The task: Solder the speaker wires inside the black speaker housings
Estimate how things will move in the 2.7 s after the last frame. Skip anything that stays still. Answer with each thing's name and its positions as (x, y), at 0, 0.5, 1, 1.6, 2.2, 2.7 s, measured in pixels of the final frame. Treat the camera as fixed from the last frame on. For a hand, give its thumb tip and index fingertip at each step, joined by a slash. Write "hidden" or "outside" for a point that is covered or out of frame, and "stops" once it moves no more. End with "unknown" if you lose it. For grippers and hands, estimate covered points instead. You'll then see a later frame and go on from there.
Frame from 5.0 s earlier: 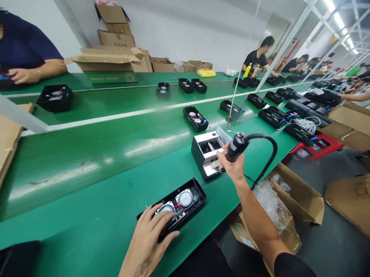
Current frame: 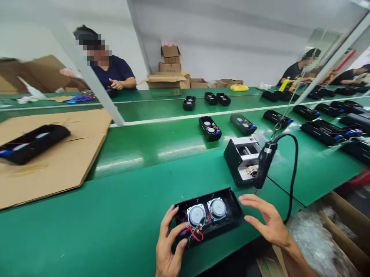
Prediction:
black speaker housing: (207, 216) (205, 213) (205, 212) (208, 212) (208, 213) (205, 201)
left hand: (182, 238)/(186, 225) (174, 235)/(183, 229) (183, 224)/(185, 222) (193, 231)/(202, 225) (196, 232)/(203, 226) (197, 219)/(195, 200)
right hand: (244, 215)/(239, 203) (195, 236)/(193, 231) (220, 217)/(213, 222) (210, 225)/(202, 234) (215, 233)/(207, 241) (209, 210)/(198, 207)

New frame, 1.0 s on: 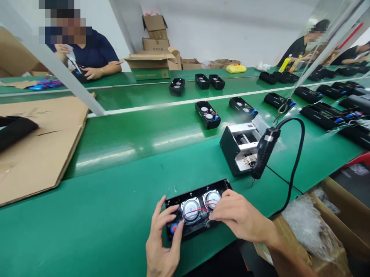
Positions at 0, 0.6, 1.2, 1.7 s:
black speaker housing: (199, 209) (202, 208) (203, 209) (199, 196)
left hand: (175, 222)/(177, 221) (186, 229)/(196, 222) (189, 230)/(197, 223) (191, 217)/(189, 196)
right hand: (215, 214)/(207, 220) (205, 220)/(196, 231) (211, 229)/(202, 238) (203, 206)/(191, 203)

